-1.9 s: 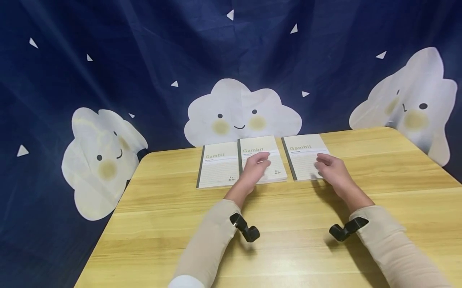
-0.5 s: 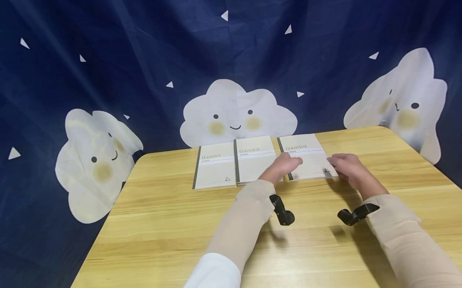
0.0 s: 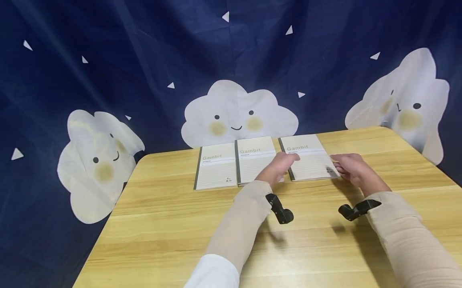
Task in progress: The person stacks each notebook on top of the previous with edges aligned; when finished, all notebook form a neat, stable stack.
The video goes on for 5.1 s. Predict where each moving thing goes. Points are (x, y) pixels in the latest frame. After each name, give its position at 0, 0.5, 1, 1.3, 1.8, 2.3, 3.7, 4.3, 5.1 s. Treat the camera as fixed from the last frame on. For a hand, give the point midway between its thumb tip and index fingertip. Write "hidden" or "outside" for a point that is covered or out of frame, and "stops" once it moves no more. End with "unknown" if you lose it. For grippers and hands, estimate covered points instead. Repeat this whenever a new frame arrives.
white Gambit notebook with dark spine: (308, 156) (309, 156) (310, 156) (310, 155) (310, 154) (307, 154) (282, 153) (266, 156) (259, 157)
left hand: (294, 156) (294, 154) (293, 154) (290, 153) (292, 158) (287, 159) (261, 163) (246, 169) (241, 172)
right hand: (332, 156) (331, 156) (333, 156) (333, 156) (332, 160) (329, 159) (303, 159) (287, 161) (279, 163)

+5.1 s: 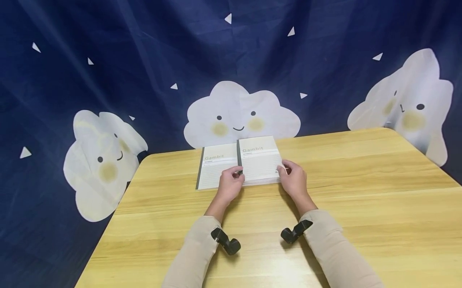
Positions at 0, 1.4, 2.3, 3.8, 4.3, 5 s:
left hand: (242, 172) (242, 172) (223, 169) (201, 169) (199, 169) (189, 170)
right hand: (280, 164) (279, 165) (257, 160) (220, 169) stops

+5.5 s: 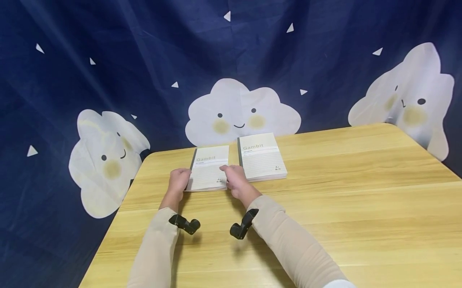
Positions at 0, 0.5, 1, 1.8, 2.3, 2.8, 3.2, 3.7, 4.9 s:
white Gambit notebook with dark spine: (209, 167) (207, 170) (206, 172) (204, 175) (206, 174) (222, 164) (240, 160) (257, 155) (260, 154)
left hand: (187, 171) (185, 173) (183, 174) (181, 177) (183, 177) (197, 169) (214, 166) (233, 163) (244, 163)
right hand: (219, 170) (221, 169) (219, 171) (218, 175) (224, 178) (241, 171) (259, 166) (279, 160) (282, 159)

